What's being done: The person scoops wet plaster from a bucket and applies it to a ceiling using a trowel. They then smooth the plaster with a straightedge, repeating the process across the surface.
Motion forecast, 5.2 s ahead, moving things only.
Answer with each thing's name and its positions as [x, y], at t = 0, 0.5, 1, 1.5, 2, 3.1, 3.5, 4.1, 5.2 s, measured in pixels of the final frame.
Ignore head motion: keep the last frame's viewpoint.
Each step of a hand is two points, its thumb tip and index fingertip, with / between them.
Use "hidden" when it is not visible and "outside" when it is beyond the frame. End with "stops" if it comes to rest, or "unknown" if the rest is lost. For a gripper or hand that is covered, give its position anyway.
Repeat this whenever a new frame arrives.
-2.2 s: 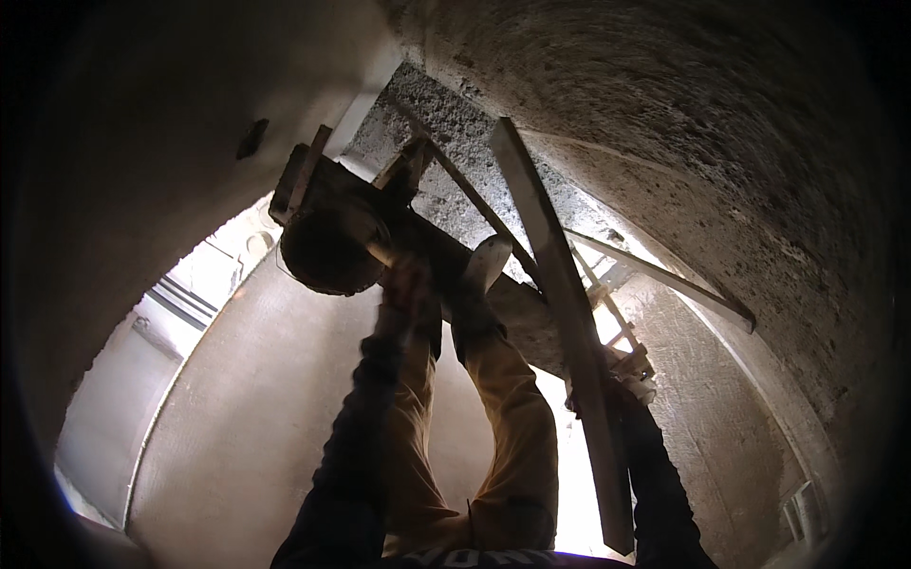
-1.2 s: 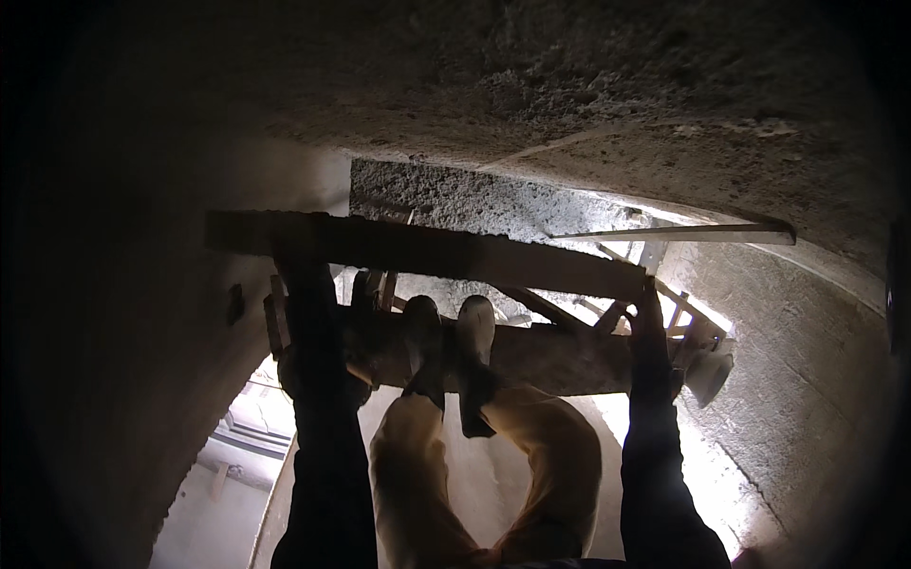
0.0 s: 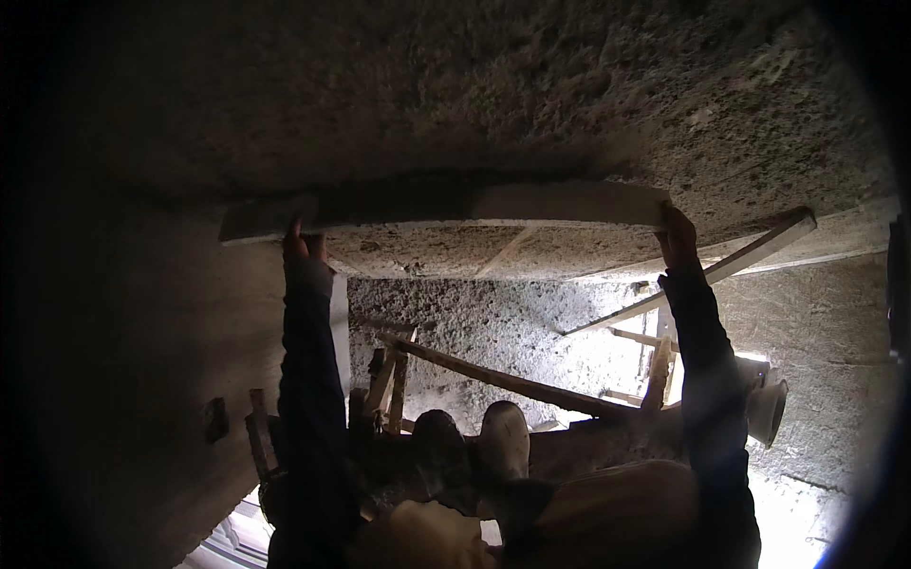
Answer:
long metal straightedge: [453, 205] [425, 240] [413, 234] [403, 237] [406, 214] [426, 172] [402, 195] [396, 189] [362, 162]
left hand: [307, 230]/[300, 218] [306, 256]/[298, 248] [291, 259]/[284, 252] [286, 250]/[279, 248] [277, 239]/[264, 228] [234, 213]/[220, 200] [249, 222]/[244, 212] [268, 229]/[252, 212] [246, 199]/[238, 185]
right hand: [667, 205]/[658, 207] [615, 235]/[612, 235] [575, 226]/[570, 219] [555, 237]/[555, 235] [581, 234]/[581, 219] [647, 175]/[645, 179] [626, 194]/[620, 196] [639, 196]/[635, 196] [640, 181]/[633, 183]

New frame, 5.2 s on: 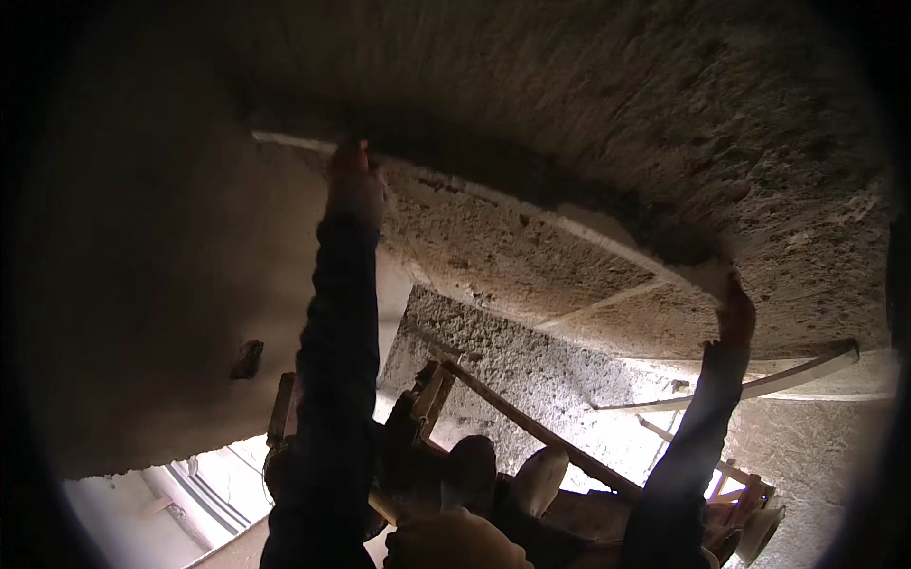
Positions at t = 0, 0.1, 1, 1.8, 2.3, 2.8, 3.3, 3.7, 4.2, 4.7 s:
long metal straightedge: [505, 179] [503, 181] [564, 202] [594, 150] outside hidden hidden hidden hidden hidden
left hand: [377, 168]/[373, 151] [366, 156]/[365, 142] [349, 175]/[339, 157] [331, 130]/[320, 105] outside unknown
right hand: [729, 280]/[721, 279] [736, 279]/[726, 279] [752, 276]/[740, 276] [794, 255]/[778, 260] unknown

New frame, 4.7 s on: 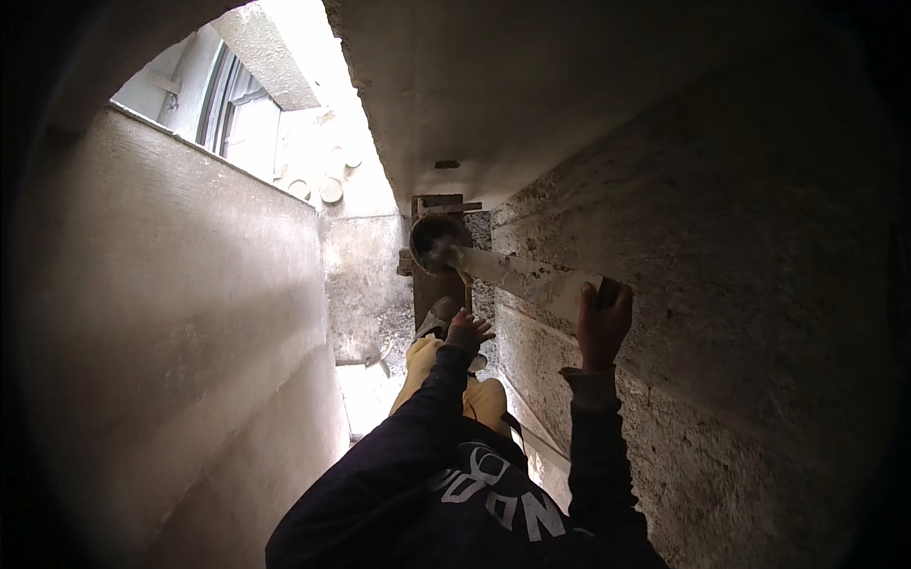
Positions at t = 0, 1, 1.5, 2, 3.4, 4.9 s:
long metal straightedge: [524, 279] [613, 380] [609, 329] [602, 313] [696, 269] [590, 305]
left hand: [465, 309]/[474, 305] [573, 299]/[581, 292] [587, 265]/[588, 264] [595, 261]/[597, 257] [676, 196]/[684, 181] [577, 267]/[580, 255]
right hand: [588, 290]/[605, 291] [638, 510]/[644, 505] [629, 458]/[636, 453] [611, 445]/[618, 442] [675, 432]/[680, 429] [597, 425]/[603, 425]

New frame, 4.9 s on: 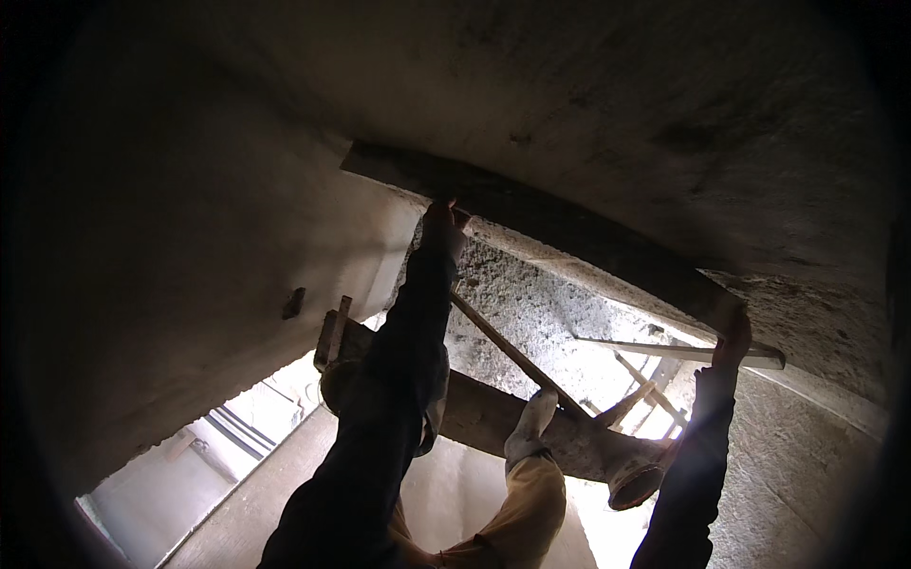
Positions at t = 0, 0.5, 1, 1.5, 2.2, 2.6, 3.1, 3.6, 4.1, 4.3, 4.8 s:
long metal straightedge: [552, 223] [546, 177] outside hidden hidden [276, 530] outside hidden hidden [783, 27] outside
left hand: [472, 217]/[457, 199] [418, 171]/[402, 145] [325, 5]/outside unknown
right hand: [730, 320]/[735, 307] [764, 323]/[766, 309] [881, 330]/[880, 299] unknown

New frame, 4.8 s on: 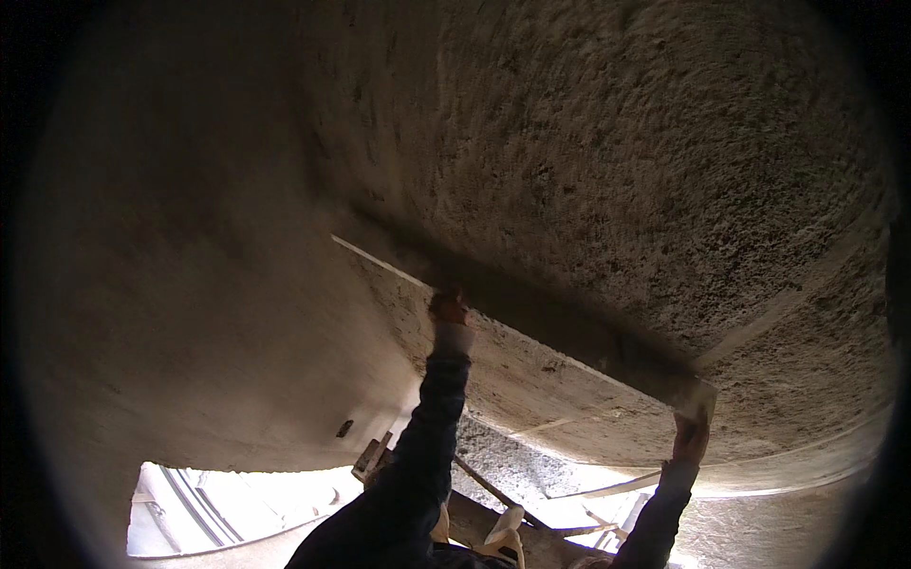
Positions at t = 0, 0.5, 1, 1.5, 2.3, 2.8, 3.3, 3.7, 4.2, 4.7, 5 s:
long metal straightedge: [530, 313] [517, 268] [550, 348] [540, 303] [556, 272] [591, 311] [604, 271] [624, 282] [659, 209] [631, 273] [634, 230]
left hand: [463, 297]/[460, 289] [423, 238]/[414, 212] [487, 327]/[483, 329] [473, 271]/[473, 275] [439, 233]/[430, 209] [442, 256]/[428, 240] [383, 204]/[377, 184] [412, 215]/[413, 223] [385, 120]/[370, 84] [456, 189]/[449, 194] [422, 169]/[413, 126]
right hand: [706, 409]/[700, 395] [698, 382]/[695, 367] [723, 419]/[720, 404] [722, 404]/[720, 392] [733, 391]/[728, 372] [712, 397]/[736, 389] [745, 367]/[757, 355] [761, 377]/[772, 360] [796, 332]/[814, 324] [772, 379]/[785, 365] [782, 355]/[799, 338]

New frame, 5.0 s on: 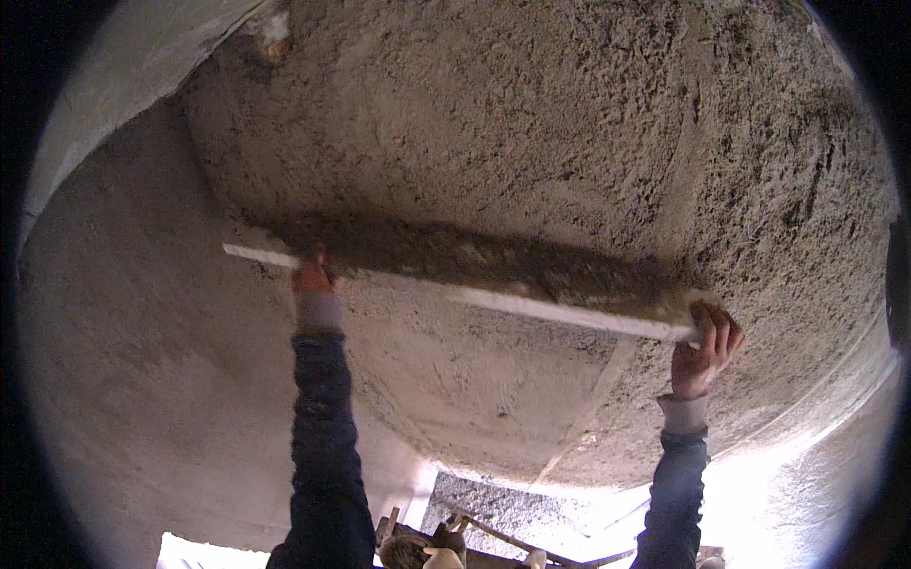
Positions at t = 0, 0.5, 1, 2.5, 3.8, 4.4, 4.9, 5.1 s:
long metal straightedge: [475, 279] [501, 299] [491, 256] [465, 192] outside outside [431, 60] outside
left hand: [333, 277]/[317, 247] [378, 304]/[361, 270] [356, 268]/[335, 235] [338, 217]/[310, 193] [257, 92]/[230, 85] [264, 72]/[249, 62] [279, 106]/[267, 91] [281, 68]/[257, 53]
right hand: [692, 326]/[700, 302] [716, 341]/[727, 323] [715, 306]/[727, 276] [734, 244]/[750, 208] [688, 10]/outside [721, 36]/[738, 6] [746, 117]/[762, 79] [749, 53]/[765, 22]

